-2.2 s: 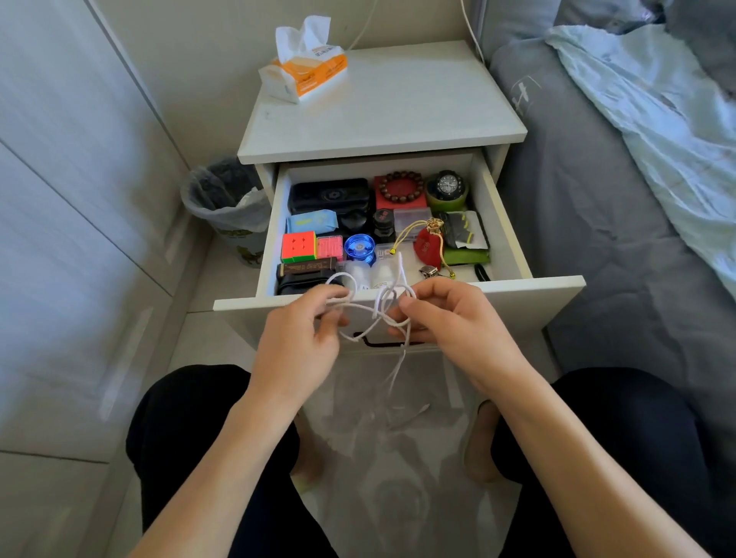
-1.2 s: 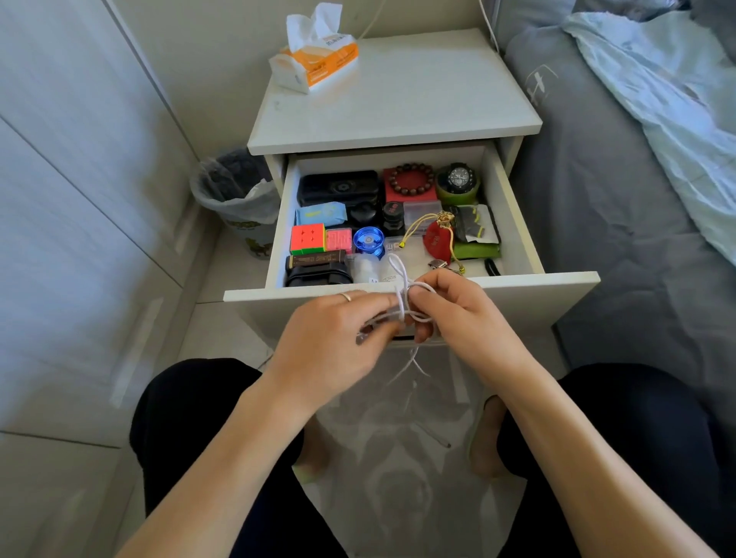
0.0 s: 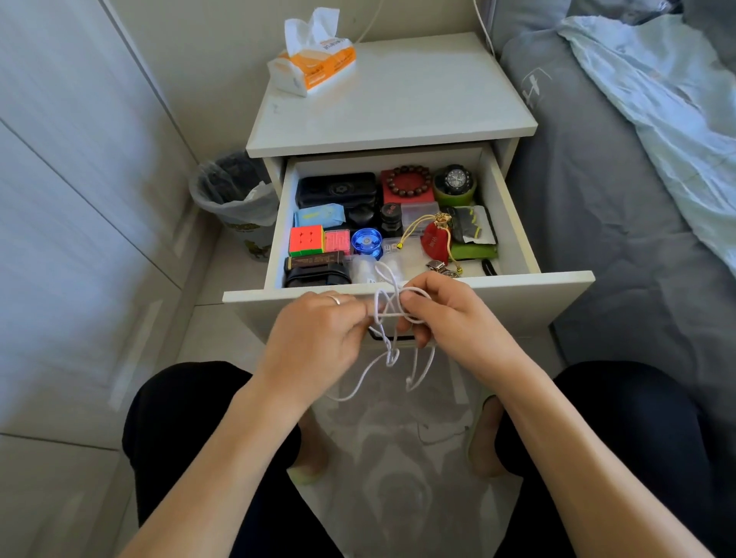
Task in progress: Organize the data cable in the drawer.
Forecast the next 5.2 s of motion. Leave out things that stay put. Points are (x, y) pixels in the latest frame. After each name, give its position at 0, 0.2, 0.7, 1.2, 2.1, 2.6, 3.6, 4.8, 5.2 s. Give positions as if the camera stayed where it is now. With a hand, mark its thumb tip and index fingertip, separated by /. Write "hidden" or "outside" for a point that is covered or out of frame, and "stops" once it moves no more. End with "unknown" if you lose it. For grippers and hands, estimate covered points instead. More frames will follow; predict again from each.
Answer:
white data cable: (394, 315) (400, 311) (396, 320) (405, 319) (393, 324) (368, 338) (376, 340) (381, 340) (388, 345)
left hand: (369, 315)/(381, 313) (339, 301)/(344, 274) (370, 314)/(380, 297) (307, 299)/(326, 290) (397, 322)/(398, 304) (361, 314)/(374, 313) (350, 340)/(352, 342) (374, 324)/(377, 328) (364, 324)/(376, 318)
right hand: (406, 294)/(399, 306) (416, 286)/(407, 299) (405, 293)/(398, 305) (420, 288)/(415, 300) (399, 307)/(393, 314) (400, 342)/(395, 299) (415, 307)/(420, 329) (391, 316)/(388, 310) (391, 320)/(386, 319)

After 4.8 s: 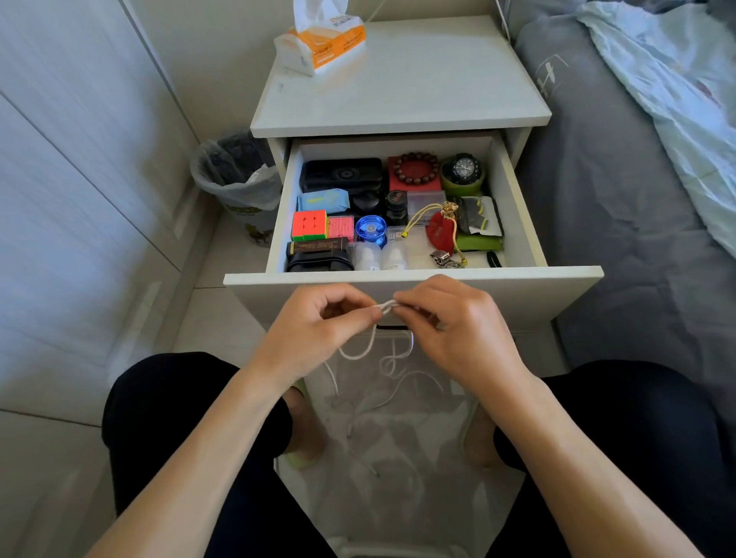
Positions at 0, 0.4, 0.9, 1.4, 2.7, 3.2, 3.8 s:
white data cable: (385, 328) (392, 334) (398, 337) (391, 325) (397, 324) (400, 327) (397, 348)
left hand: (378, 312)/(382, 316) (368, 312)/(380, 306) (385, 315)/(368, 328) (366, 299)/(336, 321) (390, 311)/(355, 318) (398, 306)/(369, 311) (399, 322)/(376, 327)
right hand: (396, 304)/(393, 298) (396, 308)/(390, 308) (399, 295)/(418, 328) (431, 277)/(421, 302) (441, 282)/(441, 270) (443, 291)/(443, 270) (404, 324)/(401, 323)

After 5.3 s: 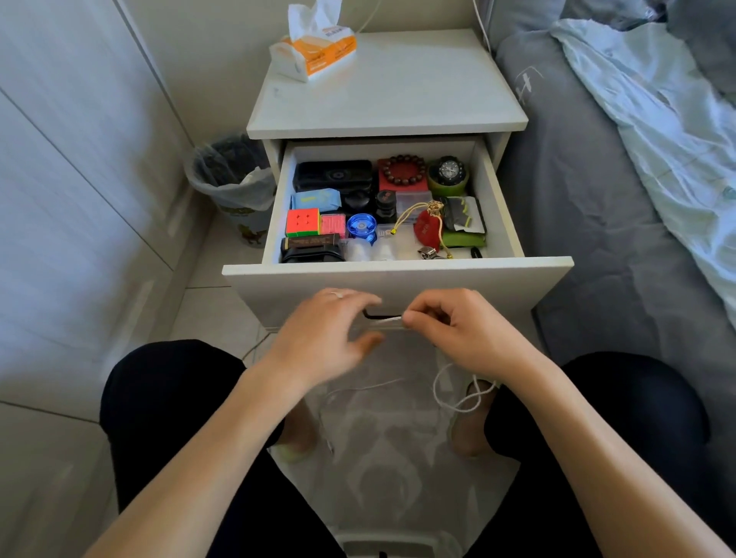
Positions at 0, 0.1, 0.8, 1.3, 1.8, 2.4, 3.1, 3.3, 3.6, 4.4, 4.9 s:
white data cable: (420, 339) (418, 349) (421, 364) (391, 365) (397, 351) (406, 334) (420, 334) (391, 349) (407, 333) (364, 352) (356, 280)
left hand: (379, 327)/(381, 310) (393, 317)/(391, 333) (388, 330)/(388, 325) (370, 328)/(373, 331) (395, 337)/(395, 335) (382, 298)/(390, 311) (338, 309)/(336, 284) (371, 280)/(368, 292) (397, 312)/(392, 292) (377, 293)/(367, 305) (311, 276)/(306, 299)
right hand: (403, 313)/(402, 325) (399, 310)/(397, 322) (393, 310)/(395, 335) (384, 329)/(390, 343) (399, 310)/(393, 329) (407, 300)/(408, 313) (409, 294)/(426, 322) (395, 288)/(411, 319) (385, 282)/(402, 315) (374, 285)/(382, 312) (397, 283)/(398, 307)

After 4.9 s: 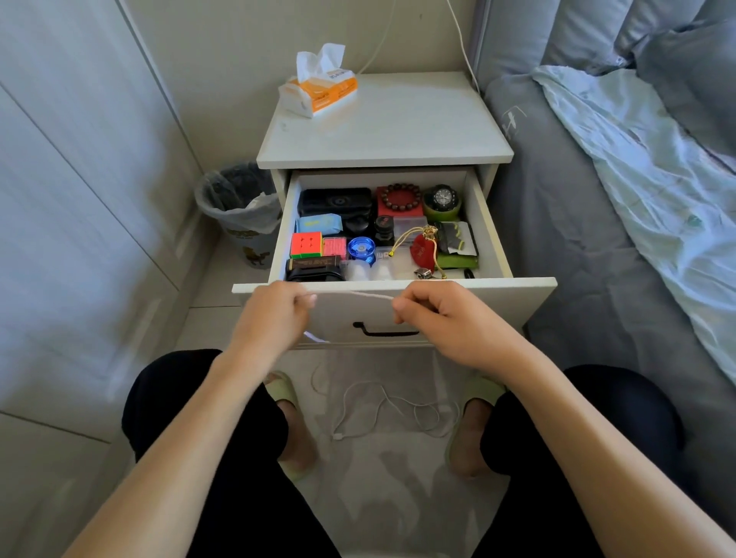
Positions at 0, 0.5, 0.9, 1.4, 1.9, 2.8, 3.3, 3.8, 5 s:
white data cable: (357, 297) (362, 297) (381, 327) (372, 328) (378, 362) (396, 352) (392, 332) (352, 298) (392, 348)
left hand: (314, 293)/(310, 314) (335, 301)/(338, 315) (358, 270)/(366, 283) (376, 273)/(373, 293) (363, 297)/(371, 310) (390, 323)/(386, 337) (391, 292)/(393, 325) (330, 244)/(344, 253) (374, 318)/(381, 340)
right hand: (394, 299)/(395, 321) (404, 301)/(406, 324) (393, 323)/(385, 334) (384, 331)/(395, 349) (419, 335)/(424, 331) (405, 321)/(395, 317) (413, 303)/(397, 299) (387, 344)/(381, 345) (418, 333)/(405, 338)

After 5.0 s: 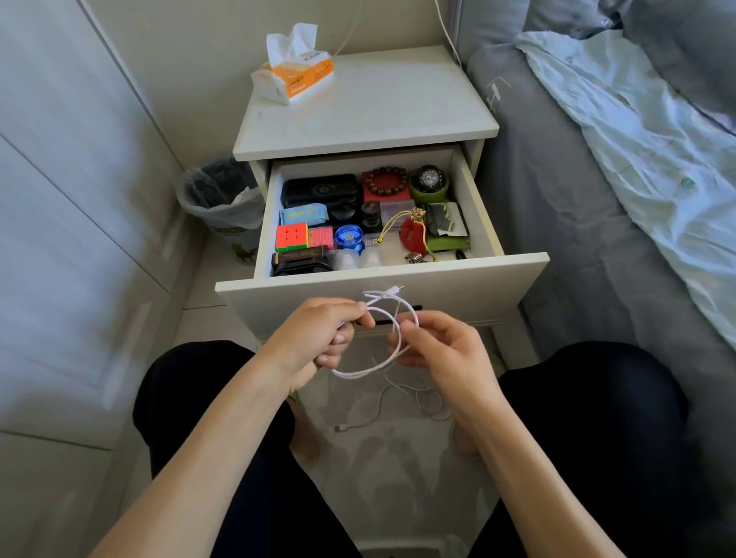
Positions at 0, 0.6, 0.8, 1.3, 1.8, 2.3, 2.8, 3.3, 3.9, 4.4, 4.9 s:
white data cable: (382, 337) (372, 344) (385, 338) (394, 317) (343, 273) (312, 272) (328, 294) (370, 350) (388, 347) (398, 312) (378, 303)
left hand: (362, 308)/(370, 329) (376, 308)/(374, 304) (390, 306)/(380, 329) (380, 278)/(378, 297) (306, 241)/(317, 264) (271, 234)/(282, 256) (281, 253)/(292, 280) (351, 300)/(354, 335) (373, 323)/(370, 323) (381, 296)/(396, 314) (362, 263)/(372, 280)
right hand: (407, 319)/(395, 326) (395, 325)/(386, 330) (401, 308)/(389, 314) (407, 286)/(398, 294) (349, 359)/(334, 341) (370, 360)/(369, 350) (378, 355)/(380, 357) (409, 321)/(402, 292) (395, 327)/(395, 295) (403, 290)/(393, 277) (392, 272)/(399, 314)

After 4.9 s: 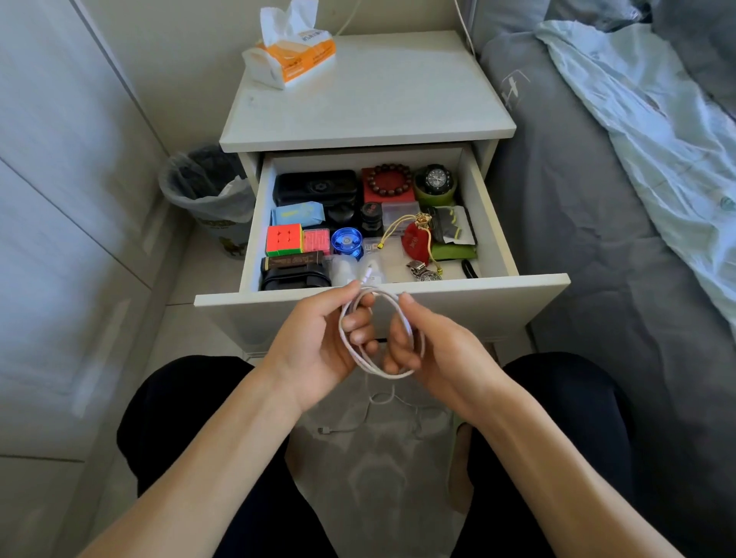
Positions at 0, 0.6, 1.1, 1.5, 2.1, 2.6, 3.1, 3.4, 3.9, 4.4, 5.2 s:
white data cable: (381, 331) (364, 341) (381, 344) (389, 331) (350, 286) (362, 359) (392, 374) (404, 370) (366, 296) (369, 330) (393, 377)
left hand: (364, 284)/(375, 305) (352, 288)/(357, 281) (366, 298)/(371, 319) (376, 292)/(368, 327) (318, 254)/(321, 279) (344, 308)/(338, 336) (384, 336)/(383, 351) (403, 360)/(410, 356) (333, 262)/(346, 284) (335, 293)/(342, 313) (379, 348)/(375, 354)
right hand: (398, 296)/(405, 346) (384, 315)/(400, 356) (394, 315)/(392, 340) (417, 290)/(446, 317) (351, 389)/(342, 390) (410, 344)/(404, 320) (420, 348)/(396, 325) (424, 343)/(403, 328) (366, 381)/(354, 365) (410, 352)/(407, 355) (410, 359)/(399, 381)

